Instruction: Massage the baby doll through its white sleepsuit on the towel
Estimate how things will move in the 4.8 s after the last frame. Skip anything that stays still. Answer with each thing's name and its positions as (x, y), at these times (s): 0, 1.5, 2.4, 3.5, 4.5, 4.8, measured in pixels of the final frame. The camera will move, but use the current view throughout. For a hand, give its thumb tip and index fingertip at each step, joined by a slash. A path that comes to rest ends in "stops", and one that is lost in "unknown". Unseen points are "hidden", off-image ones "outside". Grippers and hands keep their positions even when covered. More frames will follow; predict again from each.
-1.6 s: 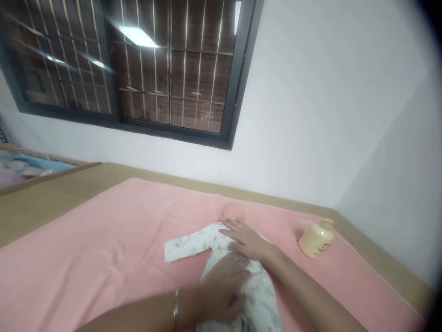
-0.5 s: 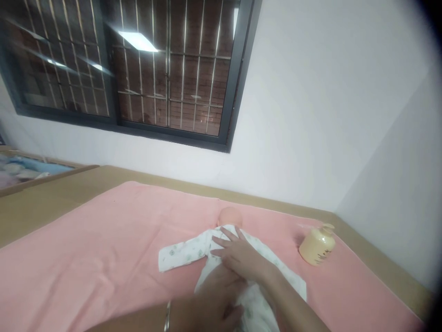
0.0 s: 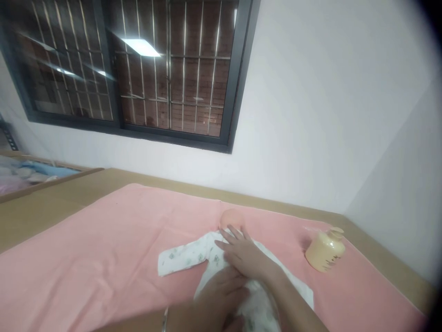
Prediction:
baby doll in white patterned sleepsuit: (232, 279) (235, 275) (236, 279) (235, 272) (230, 269) (231, 269)
left hand: (248, 325)/(258, 295) (244, 323)/(252, 293) (239, 318)/(251, 293) (240, 257)/(239, 271) (225, 229)/(221, 236) (226, 229)/(223, 237)
right hand: (226, 252)/(215, 242) (231, 246)/(221, 237) (231, 248)/(219, 240) (248, 259)/(238, 246) (238, 235)/(244, 241) (242, 244)/(242, 250)

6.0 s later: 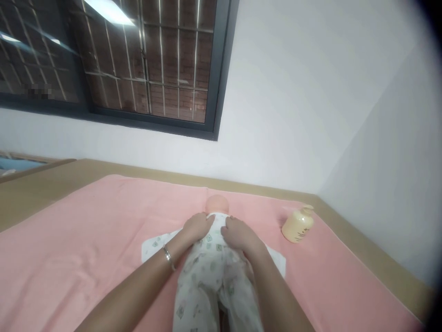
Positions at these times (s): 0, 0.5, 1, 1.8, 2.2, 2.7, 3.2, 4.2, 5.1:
left hand: (215, 215)/(211, 222) (214, 221)/(208, 226) (212, 227)/(210, 228) (217, 216)/(210, 224) (221, 228)/(212, 230) (218, 215)/(210, 222) (217, 215)/(209, 221) stops
right hand: (226, 227)/(226, 227) (228, 225)/(230, 231) (231, 217)/(232, 224) (226, 223)/(229, 234) (227, 215)/(228, 227) (224, 214)/(228, 223) (223, 214)/(227, 223) (223, 214)/(227, 221) (227, 222)/(229, 231)

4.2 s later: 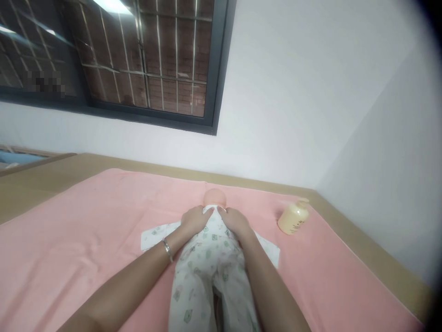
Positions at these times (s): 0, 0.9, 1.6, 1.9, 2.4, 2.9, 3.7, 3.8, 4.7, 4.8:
left hand: (213, 207)/(206, 214) (212, 210)/(205, 216) (209, 206)/(204, 216) (218, 215)/(207, 217) (211, 206)/(207, 216) stops
right hand: (219, 206)/(224, 214) (222, 214)/(224, 222) (219, 210)/(222, 220) (221, 206)/(224, 217) (215, 208)/(218, 224) (220, 211)/(225, 216) stops

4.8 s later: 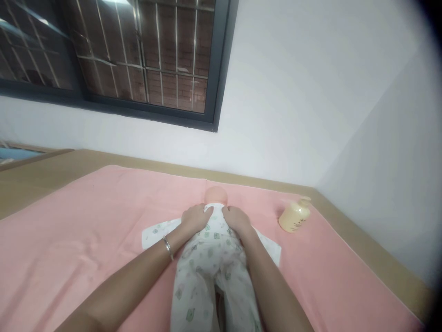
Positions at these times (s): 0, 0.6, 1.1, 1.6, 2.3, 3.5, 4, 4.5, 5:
left hand: (212, 206)/(208, 212) (211, 207)/(205, 214) (211, 224)/(208, 224) (215, 215)/(206, 216) (220, 222)/(215, 216) (216, 221)/(211, 214) (215, 208)/(208, 213) stops

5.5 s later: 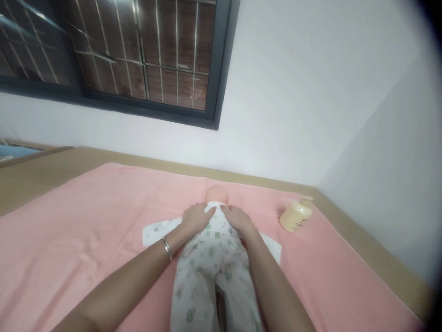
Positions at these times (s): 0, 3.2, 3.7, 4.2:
baby doll in white patterned sleepsuit: (215, 246) (216, 244) (216, 245) (218, 233)
right hand: (223, 204)/(225, 212) (207, 218)/(202, 211) (205, 223)/(198, 216) (235, 211)/(225, 211)

